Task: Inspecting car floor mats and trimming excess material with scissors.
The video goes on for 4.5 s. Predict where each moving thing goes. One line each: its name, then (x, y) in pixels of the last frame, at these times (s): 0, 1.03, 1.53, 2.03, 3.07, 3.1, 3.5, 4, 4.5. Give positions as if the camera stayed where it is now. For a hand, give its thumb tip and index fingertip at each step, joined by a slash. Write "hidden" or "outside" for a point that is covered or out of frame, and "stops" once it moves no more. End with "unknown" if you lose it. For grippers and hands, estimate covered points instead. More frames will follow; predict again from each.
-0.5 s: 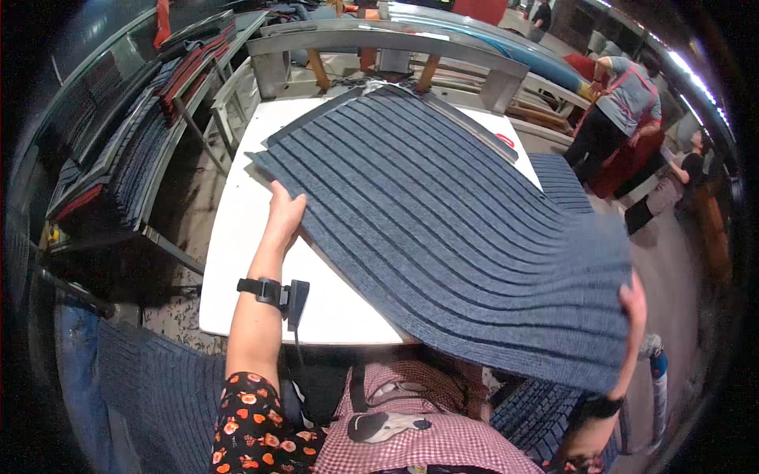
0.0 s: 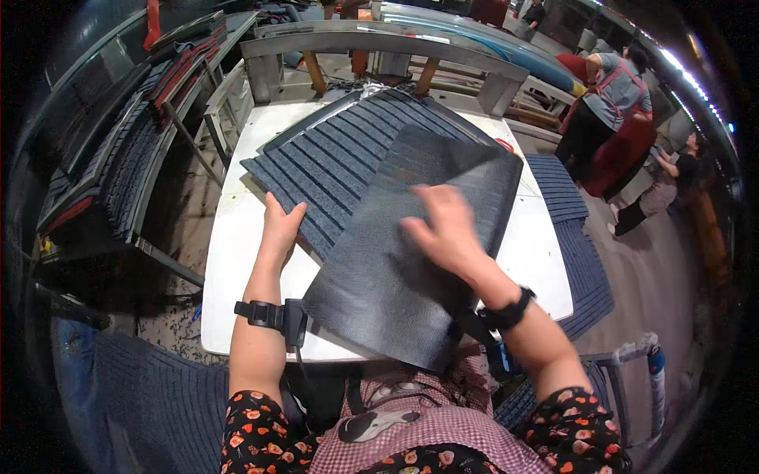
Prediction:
blue-gray striped floor mat with black backing: (397, 225) (408, 218) (407, 224) (409, 214) (432, 225) (422, 230) (443, 229) (445, 273) (380, 279)
left hand: (303, 204)/(290, 190) (289, 197)/(281, 188) (283, 184)/(264, 174) (278, 194)/(274, 186) (308, 139)/(320, 108) (284, 120)/(287, 81) (319, 364)/(328, 338) (424, 351)/(433, 340) (219, 373)/(230, 365)
right hand: (408, 224)/(421, 188) (485, 259)/(493, 248) (488, 257)/(496, 247) (486, 263)/(495, 251) (512, 256)/(512, 252) (510, 262)/(510, 258) (556, 265)/(578, 257) (483, 404)/(479, 382) (475, 308)/(465, 296)

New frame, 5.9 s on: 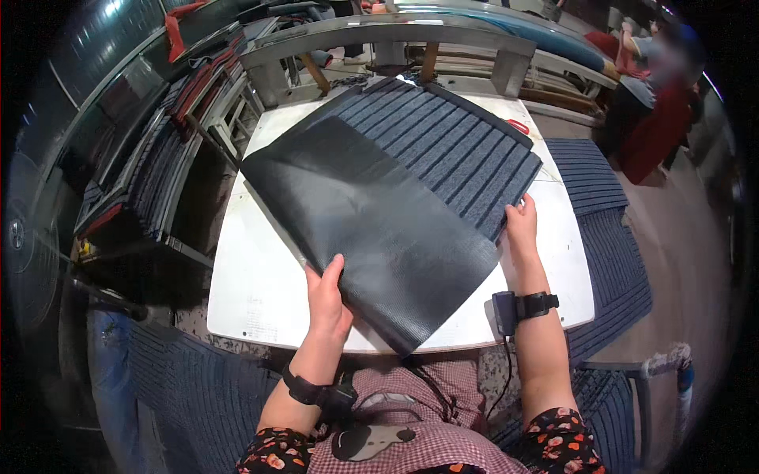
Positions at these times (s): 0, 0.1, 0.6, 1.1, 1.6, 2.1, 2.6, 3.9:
blue-gray striped floor mat with black backing: (391, 207) (392, 209) (400, 210) (387, 210) (352, 260) (362, 256) (343, 278) (361, 265)
left hand: (339, 258)/(326, 244) (337, 257)/(326, 245) (334, 262)/(326, 250) (334, 260)/(322, 246) (233, 322)/(241, 314) (251, 319)/(261, 313) (225, 345)/(225, 327) (235, 333)/(215, 308)
right hand: (506, 207)/(518, 191) (505, 203)/(514, 187) (503, 207)/(517, 194) (498, 201)/(515, 188) (554, 282)/(558, 267) (518, 286)/(519, 277) (545, 304)/(546, 288) (440, 131)/(442, 130)

